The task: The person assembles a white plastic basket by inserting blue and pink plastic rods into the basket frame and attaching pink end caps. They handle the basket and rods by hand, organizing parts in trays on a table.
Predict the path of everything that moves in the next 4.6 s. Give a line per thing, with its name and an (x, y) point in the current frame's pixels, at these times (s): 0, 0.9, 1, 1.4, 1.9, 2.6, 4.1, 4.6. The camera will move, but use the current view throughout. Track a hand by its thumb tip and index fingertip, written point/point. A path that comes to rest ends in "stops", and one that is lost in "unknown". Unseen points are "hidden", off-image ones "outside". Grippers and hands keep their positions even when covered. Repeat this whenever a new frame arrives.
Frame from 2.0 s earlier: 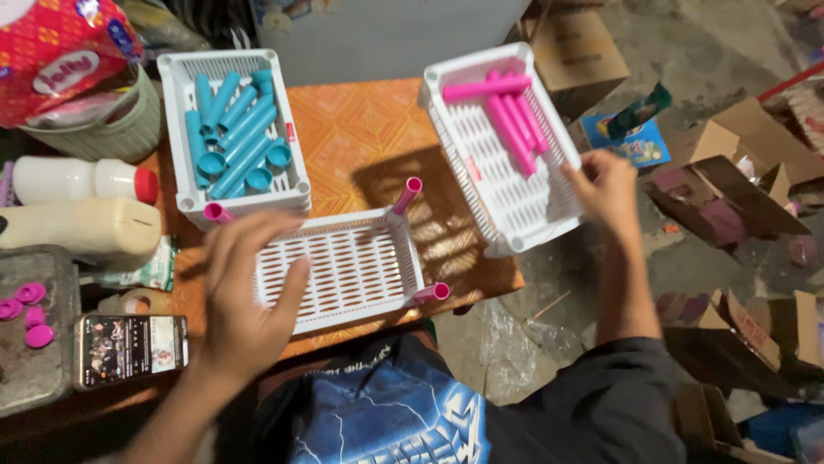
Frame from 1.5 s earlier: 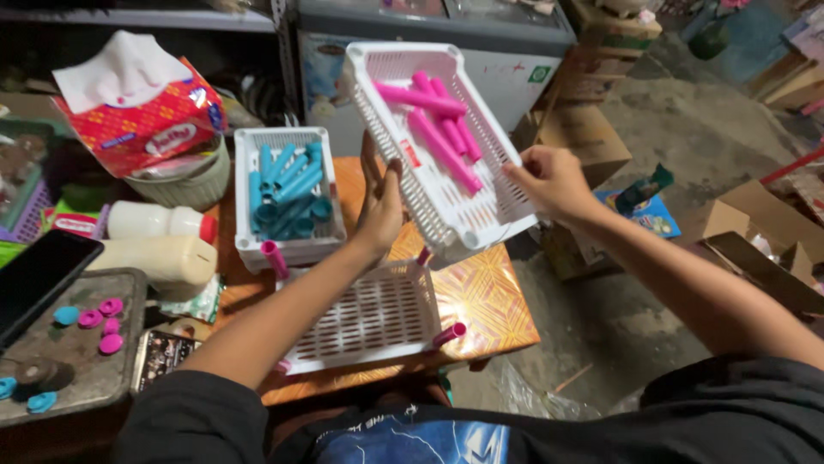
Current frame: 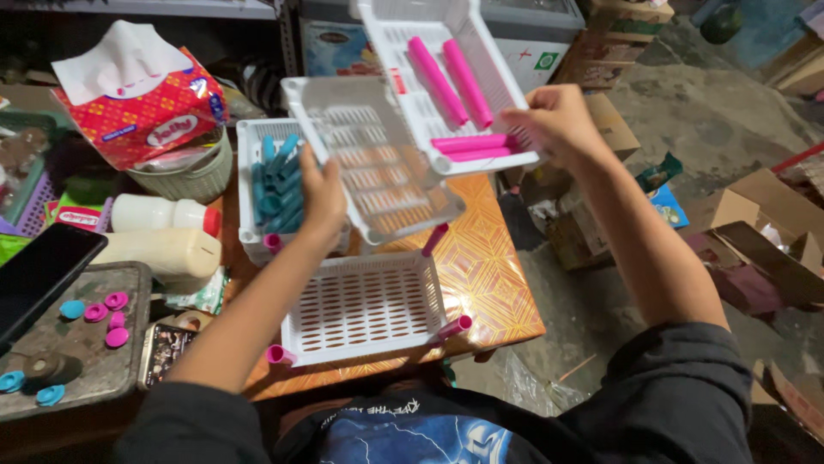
white basket holding pink rods: (444, 80) (441, 187) stops
empty white slotted basket: (371, 160) (327, 164) (331, 164) (339, 157) (352, 206) (362, 268) (276, 266) (267, 266)
white basket with pink legs: (363, 307) (363, 307) (363, 307) (363, 307) (363, 307) (363, 307) (346, 295) (346, 296)
left hand: (332, 163)/(318, 143) (273, 184)/(249, 144) (282, 188)/(250, 149) (350, 207)/(297, 171) (401, 293)/(356, 258) (282, 281)/(261, 218) (213, 290)/(204, 228) (203, 289)/(195, 227)
right hand: (506, 116)/(510, 116) (480, 203)/(489, 197) (490, 189)/(496, 180) (457, 239)/(448, 207) (467, 261)/(474, 228) (488, 304)/(488, 265) (381, 322)/(385, 307) (381, 321)/(386, 307)

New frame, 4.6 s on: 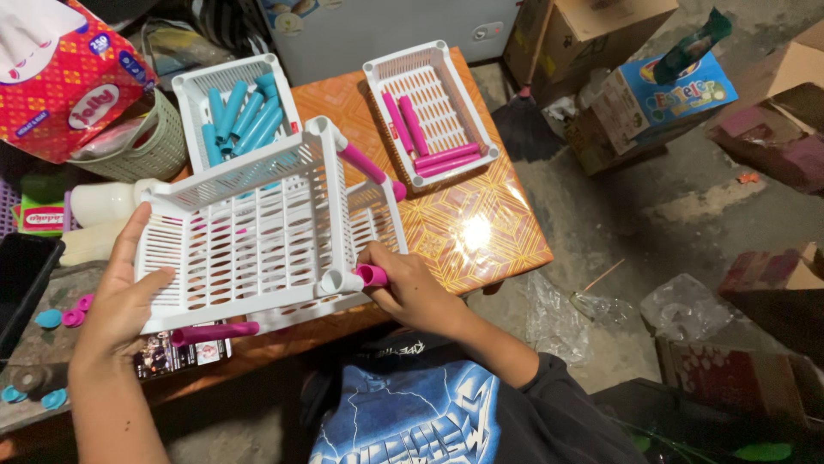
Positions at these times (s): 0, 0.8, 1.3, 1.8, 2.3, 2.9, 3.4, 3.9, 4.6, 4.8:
empty white slotted basket: (242, 235) (238, 233) (235, 232) (234, 233) (239, 235) (250, 232) (260, 230) (269, 230) (283, 244) (282, 249)
left hand: (177, 271)/(150, 207) (169, 271)/(141, 201) (166, 269)/(137, 201) (166, 271)/(136, 202) (174, 275)/(148, 208) (187, 274)/(159, 211) (190, 275)/(165, 214) (197, 275)/(172, 213) (203, 282)/(182, 223) (203, 284)/(183, 225)
right hand: (364, 283)/(367, 268) (365, 281)/(368, 266) (362, 281)/(368, 267) (363, 279)/(368, 266) (360, 281)/(364, 266) (349, 287)/(359, 268) (346, 295)/(371, 275) (354, 270)/(365, 261) (380, 287)/(377, 249) (392, 286)/(384, 259)

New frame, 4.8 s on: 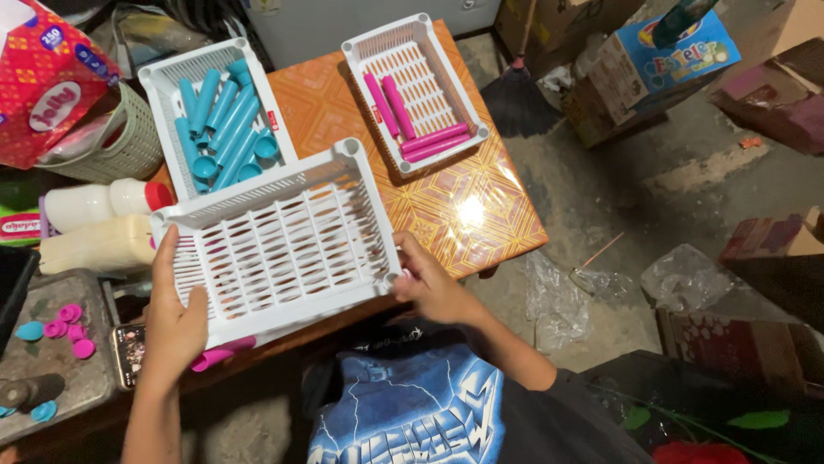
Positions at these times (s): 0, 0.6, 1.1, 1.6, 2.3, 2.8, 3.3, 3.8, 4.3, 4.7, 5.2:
empty white slotted basket: (276, 247) (282, 254) (279, 256) (278, 253) (278, 258) (280, 258) (272, 260) (300, 256) (350, 238) (405, 231) (391, 215)
white basket with pink legs: (303, 276) (304, 279) (301, 277) (300, 277) (299, 282) (289, 285) (289, 285) (289, 285) (236, 288) (231, 269) (251, 246)
left hand: (195, 286)/(171, 228) (196, 291)/(174, 233) (193, 295)/(169, 235) (189, 295)/(167, 232) (190, 296)/(168, 232) (192, 298)/(172, 234) (187, 299)/(164, 235) (228, 388)/(169, 309) (274, 363)/(260, 336) (320, 330)/(354, 283) (369, 324)/(348, 283)
right hand: (388, 282)/(380, 254) (343, 186)/(346, 144) (344, 194)/(343, 159) (361, 153)/(338, 175) (355, 158)/(338, 170) (362, 157)/(371, 108) (332, 253)/(302, 203) (401, 310)/(403, 283) (454, 281)/(457, 281) (444, 286)/(441, 260) (422, 291)/(422, 264)

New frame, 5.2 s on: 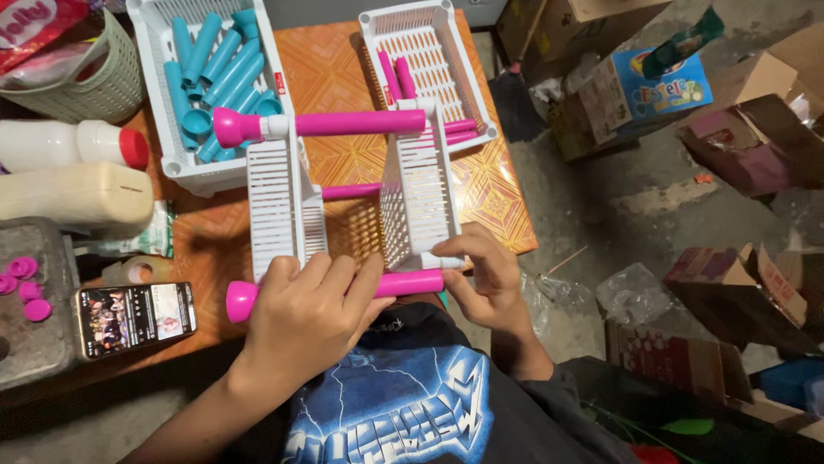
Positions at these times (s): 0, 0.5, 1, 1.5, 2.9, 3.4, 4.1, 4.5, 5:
empty white slotted basket: (418, 193) (424, 191) (416, 192) (412, 177) (428, 188) (427, 198) (413, 202) (420, 205) (416, 224)
white basket with pink legs: (283, 206) (278, 207) (273, 207) (262, 198) (293, 213) (288, 216) (275, 215) (278, 211) (277, 236)
left hand: (387, 301)/(371, 257) (380, 293)/(360, 258) (387, 298)/(366, 246) (204, 281)/(183, 151) (370, 120)/(394, 96) (370, 123)/(390, 101) (372, 121)/(382, 109) outside (153, 4)/(270, 16)
right hand: (440, 274)/(444, 247) (449, 272)/(451, 252) (458, 275)/(446, 214) (487, 225)/(510, 129) (446, 89)/(423, 111) (472, 4)/outside (427, 11)/(382, 23) (440, 24)/(393, 41) (412, 62)/(383, 84)

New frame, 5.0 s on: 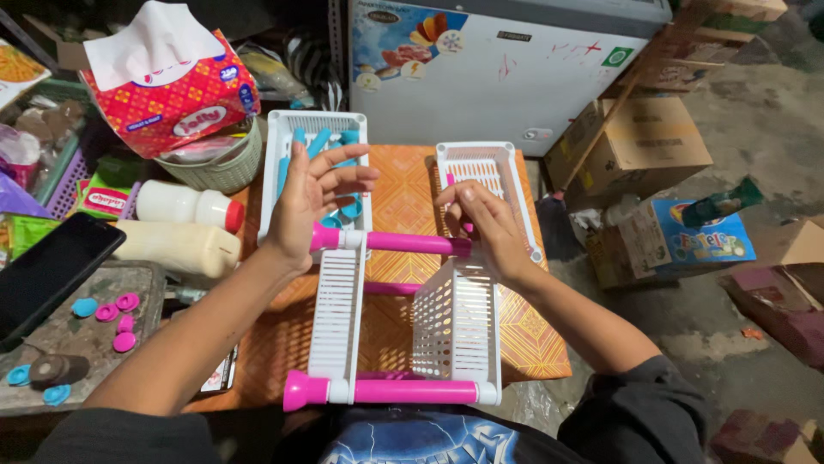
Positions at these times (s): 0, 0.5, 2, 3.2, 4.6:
empty white slotted basket: (457, 325) (457, 326) (416, 330) (370, 296) (386, 315)
white basket with pink legs: (337, 317) (339, 318) (374, 370) (369, 318) (374, 340)
left hand: (296, 142)/(368, 151) (326, 155)/(384, 170) (306, 375)/(293, 346) (300, 382)/(262, 344) (324, 358)/(296, 325)
right hand: (469, 193)/(443, 206) (453, 195)/(434, 203) (518, 214)/(518, 205) (494, 248)/(502, 245) (284, 216)/(271, 152)

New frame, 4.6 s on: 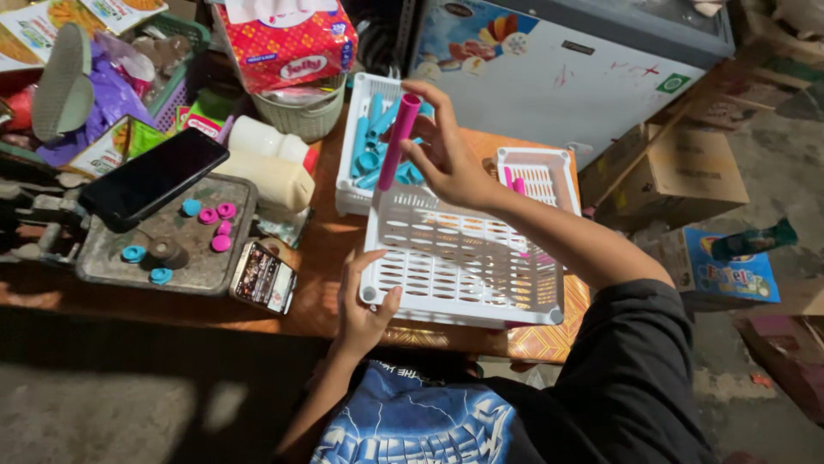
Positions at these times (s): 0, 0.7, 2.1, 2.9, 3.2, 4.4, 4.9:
empty white slotted basket: (466, 258) (465, 254) (468, 256) (510, 263) (510, 263) (476, 258) (471, 251)
white basket with pink legs: (451, 277) (452, 272) (458, 277) (505, 281) (505, 281) hidden hidden
pink plastic rod: (398, 142) (388, 161) stops
pink plastic rod: hidden hidden hidden (641, 255) (616, 210) (584, 189) (581, 185)
left hand: (399, 287)/(381, 253) (400, 288)/(383, 257) (407, 303)/(385, 259) (457, 321)/(486, 287) (629, 228)/(649, 182) (618, 190)/(581, 207) (616, 196)/(575, 202)
right hand: (401, 150)/(408, 91) (389, 159)/(390, 135) (529, 274)/(526, 255) (650, 251)/(654, 233) (616, 216)/(633, 197) (558, 274)/(568, 253) (558, 271)/(567, 250)

